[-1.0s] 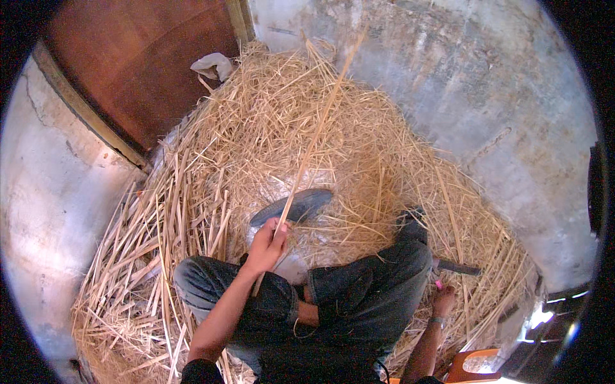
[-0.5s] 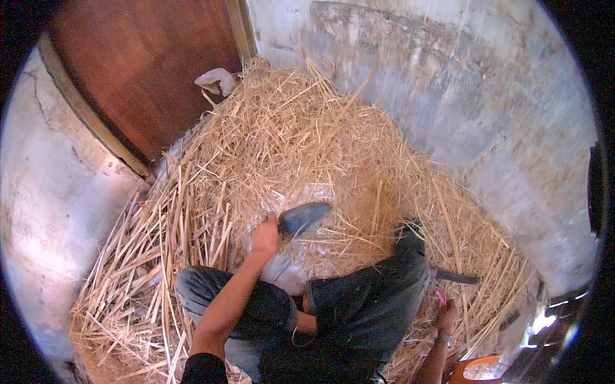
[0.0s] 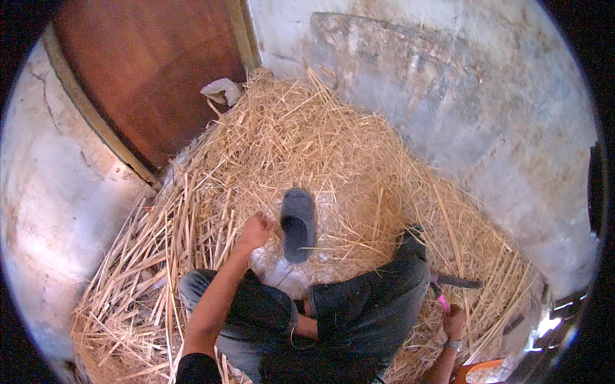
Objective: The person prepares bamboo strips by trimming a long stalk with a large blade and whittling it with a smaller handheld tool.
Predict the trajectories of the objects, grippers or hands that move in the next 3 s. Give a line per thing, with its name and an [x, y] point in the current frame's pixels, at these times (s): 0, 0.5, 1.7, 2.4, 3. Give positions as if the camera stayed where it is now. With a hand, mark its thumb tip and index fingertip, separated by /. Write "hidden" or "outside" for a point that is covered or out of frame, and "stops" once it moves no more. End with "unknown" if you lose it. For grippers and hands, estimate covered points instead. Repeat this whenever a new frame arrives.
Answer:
long bamboo strip: [288, 156] [222, 149] [57, 243] [86, 220] [133, 167]
small pink-handled knife: [442, 300] [505, 274] [554, 273] [544, 247] [403, 200]
left hand: [274, 220]/[263, 220] [199, 246]/[211, 262] [72, 298]/[110, 308] [86, 271]/[125, 284] [127, 232]/[140, 234]
right hand: [447, 312]/[449, 309] [501, 298]/[512, 289] [535, 303]/[542, 285] [529, 261]/[532, 236] [432, 232]/[428, 214]

